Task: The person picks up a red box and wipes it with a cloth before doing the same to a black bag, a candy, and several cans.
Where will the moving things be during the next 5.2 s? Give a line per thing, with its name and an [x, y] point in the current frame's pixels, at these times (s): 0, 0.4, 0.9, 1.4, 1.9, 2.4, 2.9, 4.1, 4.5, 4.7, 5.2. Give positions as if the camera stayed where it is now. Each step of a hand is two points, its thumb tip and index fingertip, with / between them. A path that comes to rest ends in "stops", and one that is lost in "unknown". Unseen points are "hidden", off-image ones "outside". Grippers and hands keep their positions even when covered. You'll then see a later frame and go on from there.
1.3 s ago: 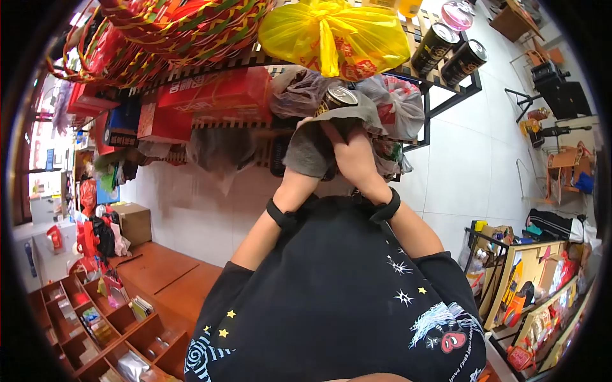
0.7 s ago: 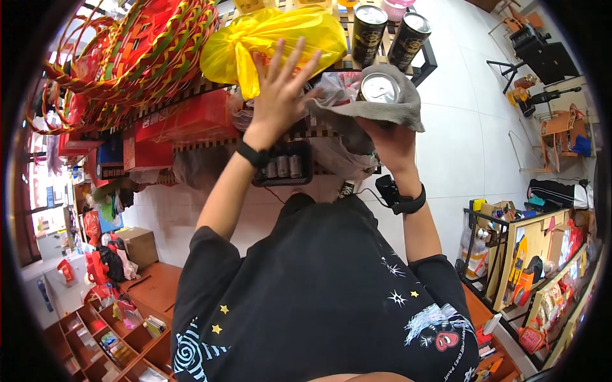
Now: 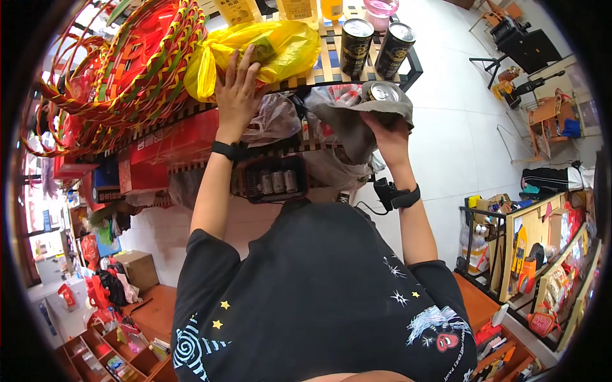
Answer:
gray cloth: [356, 122] [348, 117] [336, 117] [335, 111] [338, 124] [475, 97] [428, 57] [429, 55] [429, 57] [434, 33] [337, 146]
black and gold can: [382, 95] [378, 88] [366, 89] [334, 83] [306, 129] [310, 138] [331, 95] [351, 94] [350, 95] [330, 91] [322, 88]
black and gold can: [355, 47] [355, 47] [355, 47] [355, 47] [355, 47] [355, 47] [355, 47] [368, 46] stops
left hand: [269, 84]/[259, 66] [276, 93]/[265, 69] [277, 103]/[270, 76] [308, 120]/[309, 94] [313, 130]/[314, 120] [329, 149]/[328, 131] [351, 93]/[337, 56] [372, 100]/[370, 76] [370, 101]/[366, 74] [346, 68]/[347, 60] [310, 45]/[320, 37]
right hand: [361, 116]/[369, 100] [357, 102]/[364, 92] [345, 105]/[355, 92] [340, 97]/[340, 90] [332, 133]/[332, 113] [470, 87]/[469, 101] [406, 54]/[404, 6] [401, 50]/[406, 27] [401, 55]/[406, 23] [410, 41]/[429, 17] [326, 110]/[327, 93]

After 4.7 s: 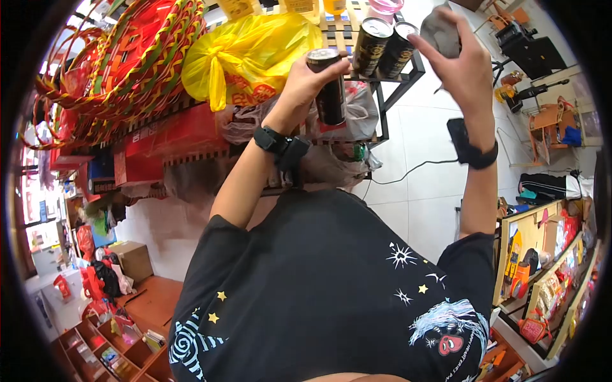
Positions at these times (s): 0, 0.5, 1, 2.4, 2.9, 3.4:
gray cloth: [440, 33] [332, 145] [361, 161] [379, 179] [379, 181] [379, 185]
black and gold can: [328, 88] [320, 85] [335, 44] stops
left hand: [345, 65]/[346, 57] [308, 41]/[320, 32] [348, 44]/[341, 15] [348, 51]/[340, 17] [350, 53]/[327, 6] outside
right hand: [414, 41]/[435, 16] [322, 109]/[325, 90] [364, 139]/[361, 131] [391, 155]/[380, 157] [392, 156]/[380, 160] [395, 164]/[384, 167]

